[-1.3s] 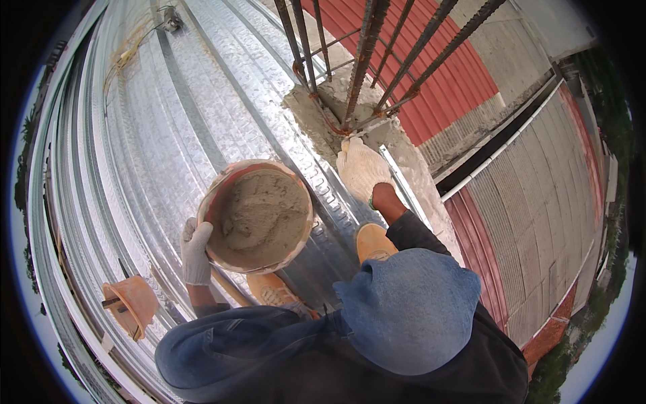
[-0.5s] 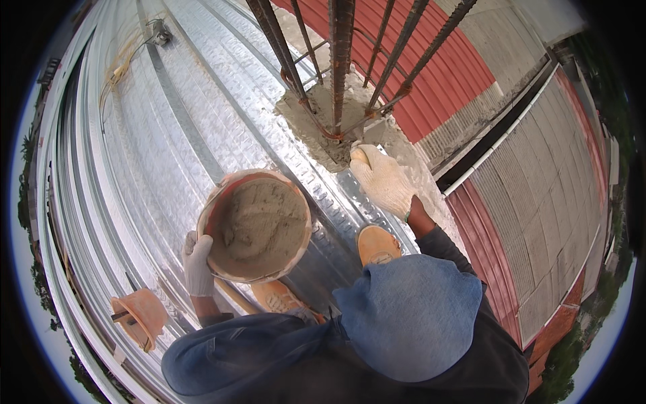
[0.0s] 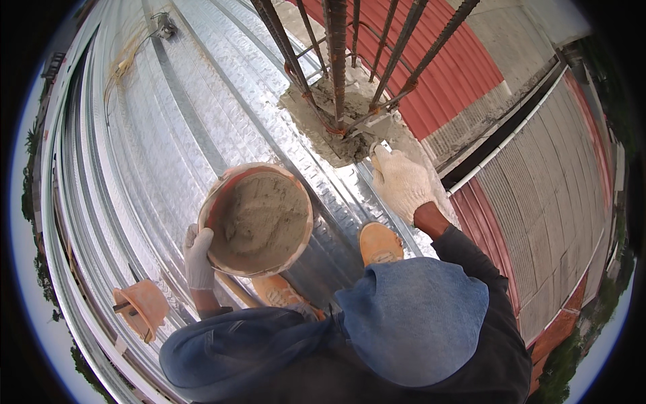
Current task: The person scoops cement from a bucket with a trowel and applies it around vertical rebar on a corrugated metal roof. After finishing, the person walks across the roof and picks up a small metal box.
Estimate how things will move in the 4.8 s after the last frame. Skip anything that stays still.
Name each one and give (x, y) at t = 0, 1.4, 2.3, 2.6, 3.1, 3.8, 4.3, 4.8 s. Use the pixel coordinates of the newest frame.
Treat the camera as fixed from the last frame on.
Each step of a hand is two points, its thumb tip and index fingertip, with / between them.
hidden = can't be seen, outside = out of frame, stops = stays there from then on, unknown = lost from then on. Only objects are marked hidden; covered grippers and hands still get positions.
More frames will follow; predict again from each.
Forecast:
orange bucket of cement: (255, 220) (255, 219) (254, 220) (264, 223) (277, 228) (259, 220) stops
pointed masonry trowel: (361, 137) (386, 155) (410, 160) (378, 195) (335, 208) (411, 181) (416, 157) (412, 146)
left hand: (207, 229)/(208, 225) (206, 229)/(207, 227) (207, 228)/(206, 227) (222, 236)/(219, 232) (252, 238)/(246, 246) (210, 230)/(210, 232) stops
right hand: (378, 171)/(383, 162) (406, 173)/(406, 167) (427, 176)/(424, 192) (408, 223)/(409, 215) (361, 220)/(378, 217) (425, 222)/(430, 214) (427, 184)/(435, 182) (427, 158)/(433, 161)

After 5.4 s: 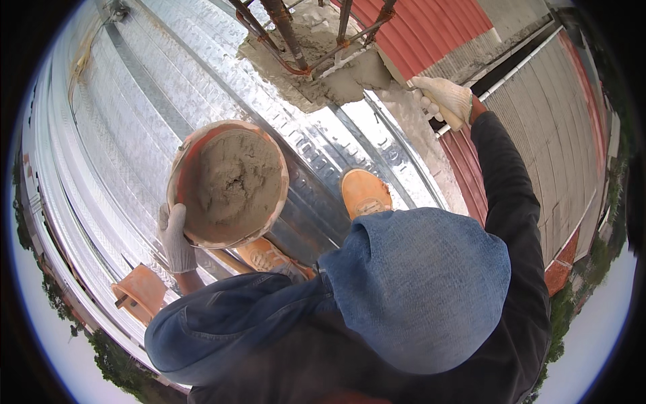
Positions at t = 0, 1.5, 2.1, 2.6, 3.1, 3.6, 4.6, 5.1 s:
orange bucket of cement: (228, 185) (227, 186) (230, 184) (229, 186) (238, 186) (248, 192) (233, 182) (232, 180)
pointed masonry trowel: (401, 78) (386, 92) (363, 105) (376, 121) (356, 135) (302, 156) (396, 138) (370, 47)
left hand: (178, 204)/(179, 203) (178, 207)/(178, 201) (179, 205)/(179, 200) (179, 207)/(180, 207) (194, 206)/(194, 207) (223, 200)/(223, 208) (178, 200)/(184, 199) (177, 198)/(183, 204)
right hand: (415, 80)/(420, 98) (409, 111)/(416, 112) (386, 120)/(396, 122) (399, 140)/(399, 112) (394, 167)/(399, 156) (333, 168)/(351, 157) (420, 167)/(428, 170) (369, 83)/(378, 77)

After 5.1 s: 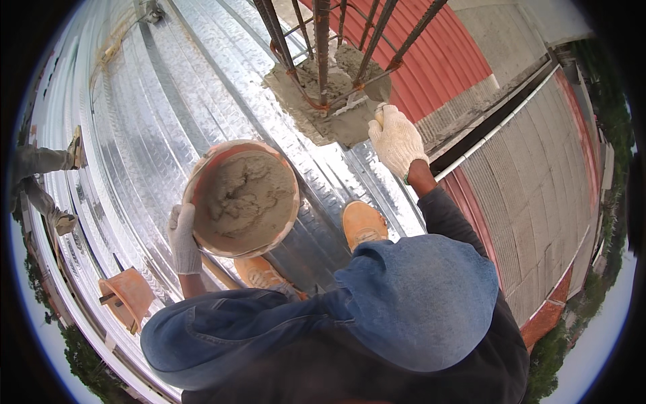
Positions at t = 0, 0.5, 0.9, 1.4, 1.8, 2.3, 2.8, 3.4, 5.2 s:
pointed masonry trowel: (378, 91) (354, 83) (342, 81) (344, 81) (337, 88) (338, 82) (334, 80) (324, 82) (327, 88)
right hand: (374, 123)/(382, 119) (374, 115)/(380, 108) (361, 100)/(372, 103) (364, 93)/(374, 98) (357, 97)/(366, 101) (359, 96)/(365, 92) (357, 94)/(358, 93) (353, 95)/(353, 100) (354, 101)/(360, 103)

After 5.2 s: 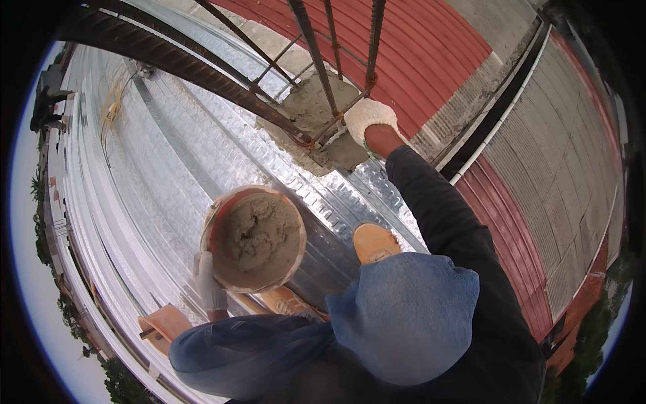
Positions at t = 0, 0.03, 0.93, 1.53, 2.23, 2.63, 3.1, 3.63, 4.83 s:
pointed masonry trowel: (323, 111) (323, 110) (372, 126) (298, 161) (306, 172) (280, 128) (269, 141) (316, 169) (361, 184)
right hand: (351, 119)/(359, 119) (352, 118)/(360, 118) (394, 151)/(398, 151) (323, 185)/(332, 185) (329, 189)/(339, 192) (293, 158)/(298, 155) (284, 164)/(297, 166) (340, 196)/(349, 198) (390, 191)/(399, 206)

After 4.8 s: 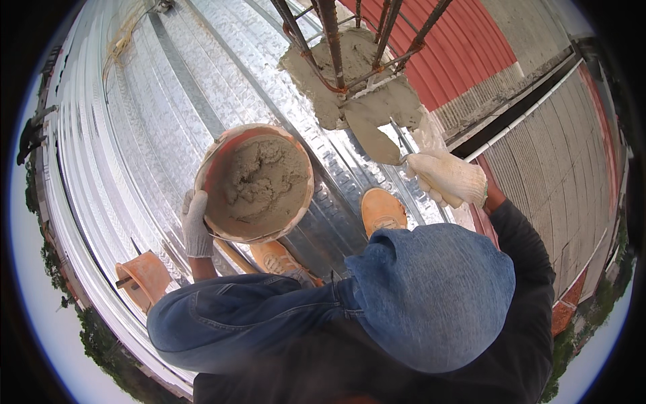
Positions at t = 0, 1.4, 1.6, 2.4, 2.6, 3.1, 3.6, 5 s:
pointed masonry trowel: (380, 146) (340, 185) (389, 150) (362, 147) (366, 136) (388, 144) (375, 147) (408, 138)
right hand: (410, 159)/(414, 177) (378, 210)/(377, 202) (417, 197)/(420, 194) (391, 178)/(396, 175) (386, 170)/(392, 169) (411, 174)/(409, 187) (404, 169)/(402, 183) (428, 180)/(428, 179)

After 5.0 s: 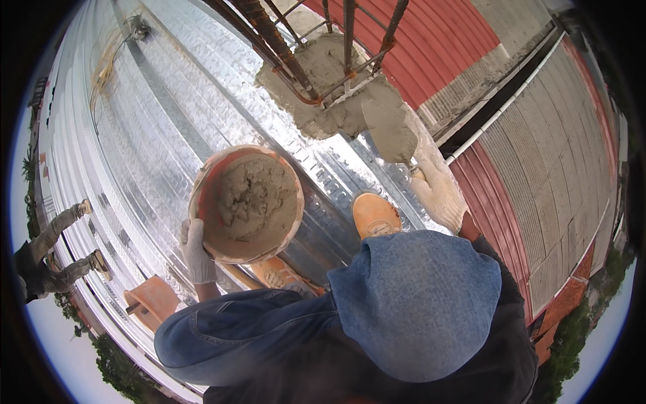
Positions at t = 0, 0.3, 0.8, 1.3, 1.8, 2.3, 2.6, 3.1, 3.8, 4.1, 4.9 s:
pointed masonry trowel: (395, 139) (403, 126) (379, 100) (356, 99) (379, 105) (417, 121) (416, 73) (420, 60) (368, 58) (415, 59) (357, 122)
right hand: (418, 180)/(419, 179) (419, 166)/(419, 159) (393, 120)/(398, 123) (378, 112)/(383, 128) (375, 124)/(376, 139) (422, 152)/(428, 149) (438, 96)/(445, 95) (441, 66)/(452, 66) (400, 56)/(412, 55) (436, 73)/(449, 74) (383, 142)/(394, 143)

